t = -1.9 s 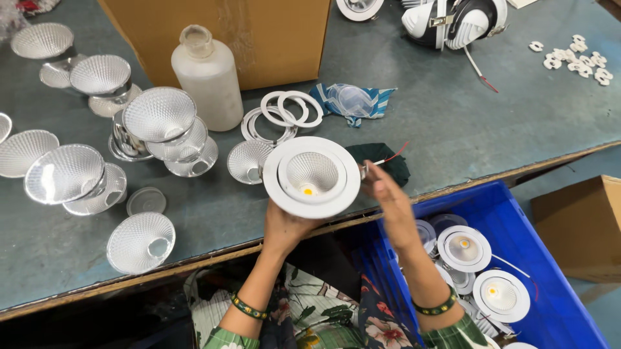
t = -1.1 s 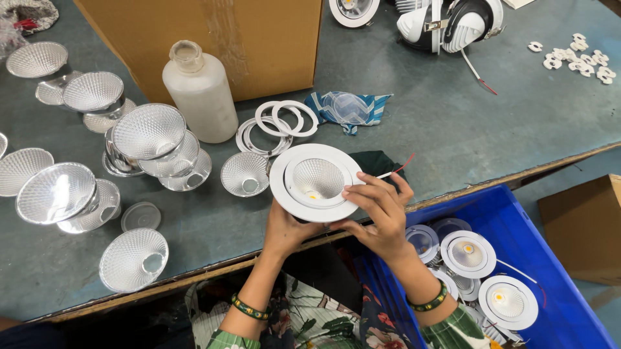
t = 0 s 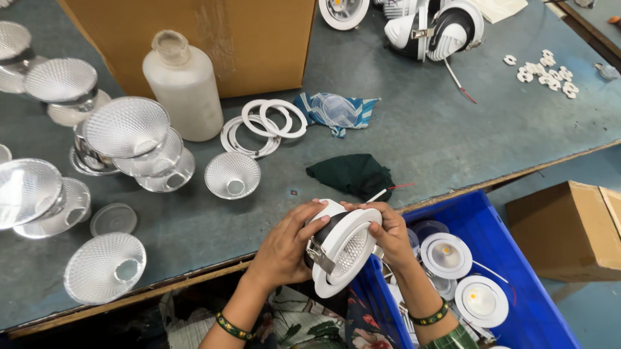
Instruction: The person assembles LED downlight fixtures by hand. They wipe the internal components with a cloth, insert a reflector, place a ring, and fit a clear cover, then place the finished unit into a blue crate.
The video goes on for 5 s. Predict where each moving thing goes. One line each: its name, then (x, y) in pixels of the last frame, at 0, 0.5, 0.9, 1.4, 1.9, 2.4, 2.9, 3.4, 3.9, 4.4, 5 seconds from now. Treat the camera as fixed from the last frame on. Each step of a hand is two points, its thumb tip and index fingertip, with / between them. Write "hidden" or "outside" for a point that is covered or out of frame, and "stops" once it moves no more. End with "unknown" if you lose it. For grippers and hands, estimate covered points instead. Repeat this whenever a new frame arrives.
white LED downlight: (340, 247) (344, 249) (338, 249) (325, 241) (324, 231) (324, 232) (358, 224) (469, 224) outside (447, 305) (427, 294)
left hand: (324, 260)/(325, 218) (319, 262)/(325, 225) (314, 252)/(316, 225) (312, 253)/(292, 213) (309, 264)/(294, 211) (318, 253)/(305, 203) (324, 236)/(305, 177) (309, 219)/(306, 197) (286, 223)/(284, 208) (284, 227)/(280, 218) (299, 237)/(296, 225)
right hand: (371, 224)/(360, 206) (367, 234)/(352, 218) (368, 259)/(350, 242) (383, 247)/(333, 239) (352, 208)/(342, 180) (356, 203)/(352, 172) (383, 186)/(372, 176) (451, 197)/(435, 185) (573, 286)/(585, 277) (438, 287)/(449, 293) (431, 287)/(453, 299)

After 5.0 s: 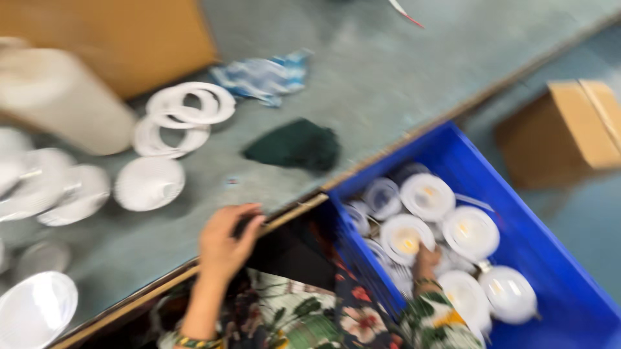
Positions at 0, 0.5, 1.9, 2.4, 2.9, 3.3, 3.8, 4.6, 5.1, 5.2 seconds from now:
white LED downlight: (406, 239) (387, 242) stops
white LED downlight: outside outside outside outside (309, 32) outside (218, 220) (205, 232) (172, 233) (167, 229)
dark green cloth: (294, 146) (294, 146) (294, 146) (294, 146) (294, 146) (294, 146) (294, 146) (300, 142) (314, 113) (317, 107)
left hand: (259, 220)/(253, 209) (275, 210)/(270, 199) (227, 193)/(213, 184) (269, 182)/(261, 174) (281, 212)/(254, 181) (267, 255)/(276, 208) (266, 228)/(246, 201) (259, 243)/(230, 205) (269, 215)/(207, 176) (269, 213)/(206, 173)
right hand: (419, 227)/(444, 232) (433, 191)/(459, 187) outside outside outside (328, 286)/(306, 241) (309, 123)/(304, 112) (323, 153)/(336, 142) unknown

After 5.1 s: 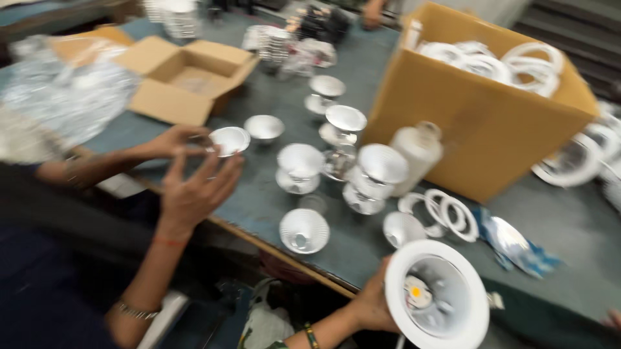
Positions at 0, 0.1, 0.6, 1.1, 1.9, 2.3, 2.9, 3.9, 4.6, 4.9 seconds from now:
white LED downlight: (437, 296) (439, 288) (432, 314) (425, 324) (434, 323) (434, 333) (440, 318) (431, 328) (417, 317) (421, 315)
dark green cloth: (518, 305) (524, 303) (517, 347) (439, 302) (433, 315) (433, 322) (440, 316) (490, 343) (434, 303) (431, 299)
left hand: (417, 332)/(405, 259) (419, 331)/(408, 257) (415, 341)/(413, 275) (409, 341)/(401, 274) (412, 348)/(415, 279) outside/(414, 285) outside/(421, 282) outside/(417, 283) (404, 322)/(396, 273) (408, 326)/(399, 273)

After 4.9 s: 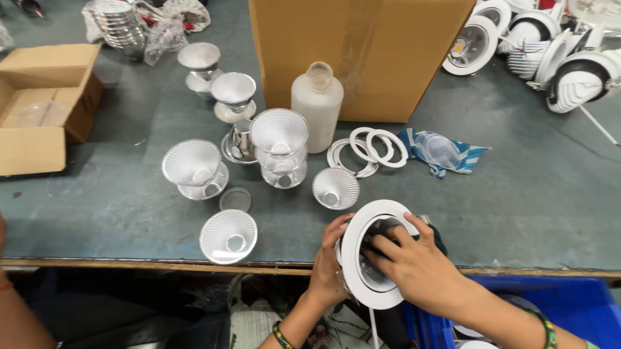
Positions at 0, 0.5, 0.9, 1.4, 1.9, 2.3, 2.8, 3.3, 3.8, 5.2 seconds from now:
white LED downlight: (378, 254) (385, 255) (385, 254) (384, 254) (383, 254) (386, 252) (376, 253) (382, 244) (380, 243) (389, 241)
dark green cloth: (382, 236) (379, 232) (373, 231) (375, 234) (374, 232) (380, 226) (451, 248) (525, 158) (496, 181) (496, 181)
left hand: (373, 267)/(346, 226) (378, 273)/(351, 228) (380, 271)/(351, 225) (381, 272)/(351, 225) (381, 274)/(352, 224) (384, 274)/(352, 224) (373, 268)/(344, 225) (378, 267)/(344, 222) (376, 267)/(340, 219) (385, 271)/(355, 215)
right hand: (391, 268)/(365, 251) (397, 271)/(373, 251) (395, 271)/(367, 247) (395, 274)/(371, 259) (397, 269)/(375, 255) (399, 271)/(386, 257) (461, 246)/(447, 231) (557, 131)/(562, 127) (413, 239)/(404, 220) (292, 156)/(278, 95)

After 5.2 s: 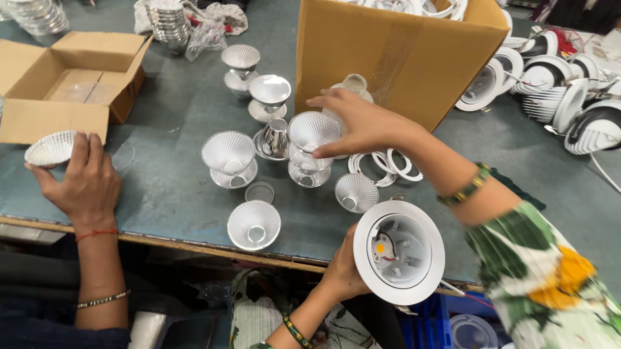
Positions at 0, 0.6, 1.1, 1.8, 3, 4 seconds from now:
white LED downlight: (399, 252) (395, 255) (382, 253) (382, 256) (381, 260) (386, 264)
silver faceted reflector cup: (315, 134) (340, 171) (408, 253) (394, 252) stops
left hand: (392, 281)/(368, 223) (389, 278)/(365, 220) (380, 286)/(356, 227) (379, 287)/(355, 230) (377, 292)/(354, 234) (385, 294)/(354, 232)
right hand: (319, 159)/(311, 101) (349, 202)/(333, 136) (399, 297)/(402, 222) (378, 289)/(385, 233) (395, 293)/(381, 243) (387, 291)/(382, 246)

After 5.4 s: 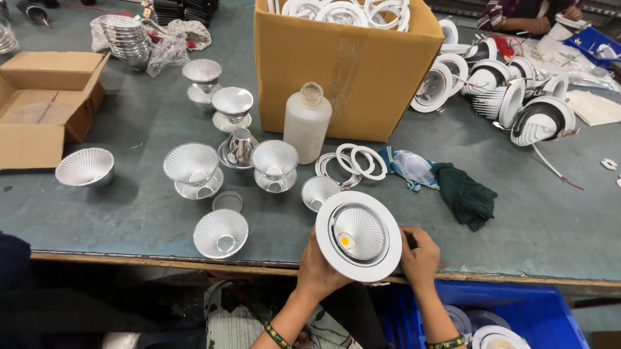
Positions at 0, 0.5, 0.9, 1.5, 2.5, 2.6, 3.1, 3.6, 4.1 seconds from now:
white LED downlight: (357, 236) (352, 234) (348, 238) (349, 242) (345, 255) (352, 251) (357, 246) (342, 253) (355, 242)
silver faceted reflector cup: (358, 233) (352, 231) (348, 234) (349, 239) (346, 251) (351, 248) (358, 243) (344, 249) (355, 237)
white plastic ring: (368, 162) (368, 162) (368, 162) (382, 148) (403, 212) (403, 212) (406, 205) (426, 189) (440, 288)
left hand: (365, 263)/(328, 219) (361, 266)/(324, 224) (355, 268)/(321, 225) (350, 268)/(322, 229) (348, 280)/(335, 254) (352, 278)/(325, 237) (360, 272)/(327, 228) (348, 277)/(330, 244) (359, 272)/(325, 226)
right hand: (399, 231)/(402, 229) (396, 232)/(397, 232) (405, 210)/(402, 203) (393, 168)/(389, 163) (495, 174)/(500, 167) (406, 203)/(415, 179) (395, 215)/(406, 186) (463, 185)/(418, 167) (435, 283)/(459, 263)

